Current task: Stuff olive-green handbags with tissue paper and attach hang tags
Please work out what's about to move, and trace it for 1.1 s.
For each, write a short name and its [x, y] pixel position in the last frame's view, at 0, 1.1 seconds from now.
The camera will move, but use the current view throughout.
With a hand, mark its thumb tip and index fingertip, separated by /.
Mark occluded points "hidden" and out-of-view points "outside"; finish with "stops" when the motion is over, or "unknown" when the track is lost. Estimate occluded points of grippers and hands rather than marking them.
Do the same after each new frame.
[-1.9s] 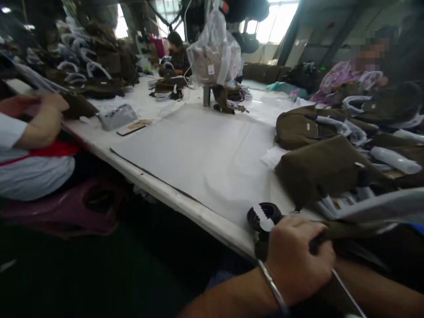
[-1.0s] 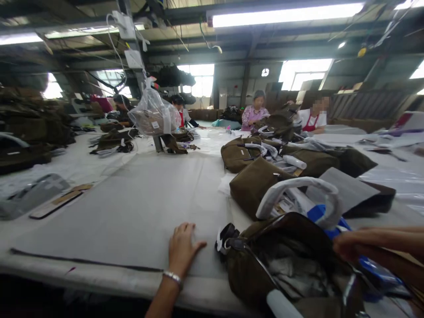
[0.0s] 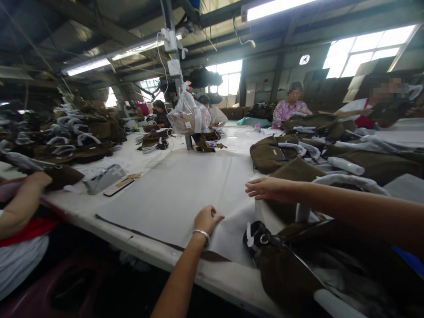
left hand: [222, 216]/[216, 215] [199, 192]/[199, 196]
right hand: [243, 186]/[243, 188] [245, 176]/[247, 191]

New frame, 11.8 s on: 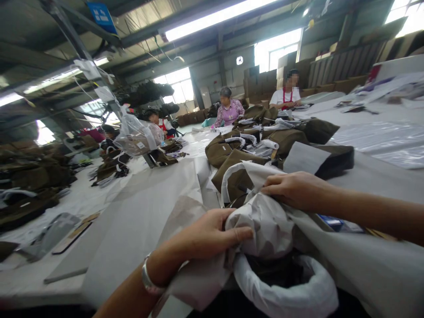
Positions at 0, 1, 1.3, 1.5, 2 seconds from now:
olive-green handbag with wrapped handles: [278, 278] [278, 278] [278, 278] [265, 286] hidden
white tissue paper sheet: [258, 231] [245, 243] [237, 237] [235, 237] [253, 233]
left hand: [254, 233]/[251, 236] [223, 217]/[235, 215] [149, 253]/[152, 239] [175, 265]/[193, 248] unknown

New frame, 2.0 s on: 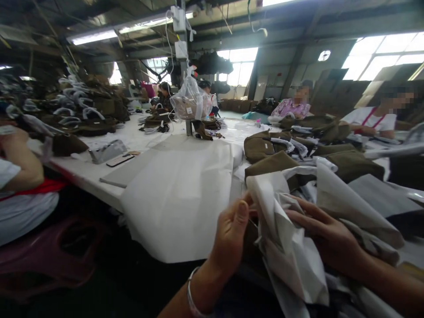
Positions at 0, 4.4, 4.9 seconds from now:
white tissue paper sheet: [298, 230] [342, 219] [385, 250]
right hand: [294, 228]/[284, 212] [412, 283]/[365, 243] unknown

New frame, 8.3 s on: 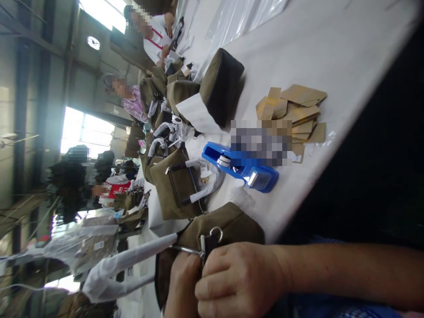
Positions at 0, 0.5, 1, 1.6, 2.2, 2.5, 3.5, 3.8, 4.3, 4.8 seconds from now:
olive-green handbag with wrapped handles: [209, 252] [213, 245] [207, 300] outside outside outside [211, 272] outside outside outside
right hand: outside/[206, 309] outside/[202, 317] [236, 304]/[220, 305] [207, 305]/[222, 270] [204, 301]/[233, 282] [201, 306]/[236, 286] unknown

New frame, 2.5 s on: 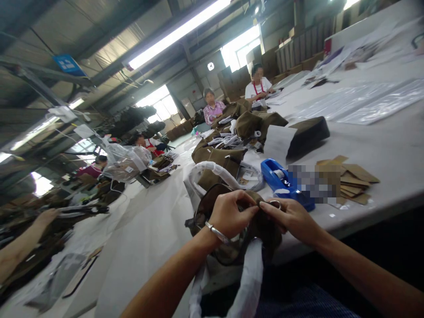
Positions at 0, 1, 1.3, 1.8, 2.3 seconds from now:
olive-green handbag with wrapped handles: [235, 230] [238, 219] [230, 214] [236, 227] [229, 235]
left hand: [257, 208]/[255, 209] [186, 212]/[183, 214] [199, 216]/[185, 194] [203, 212]/[210, 206] [215, 209]/[210, 193]

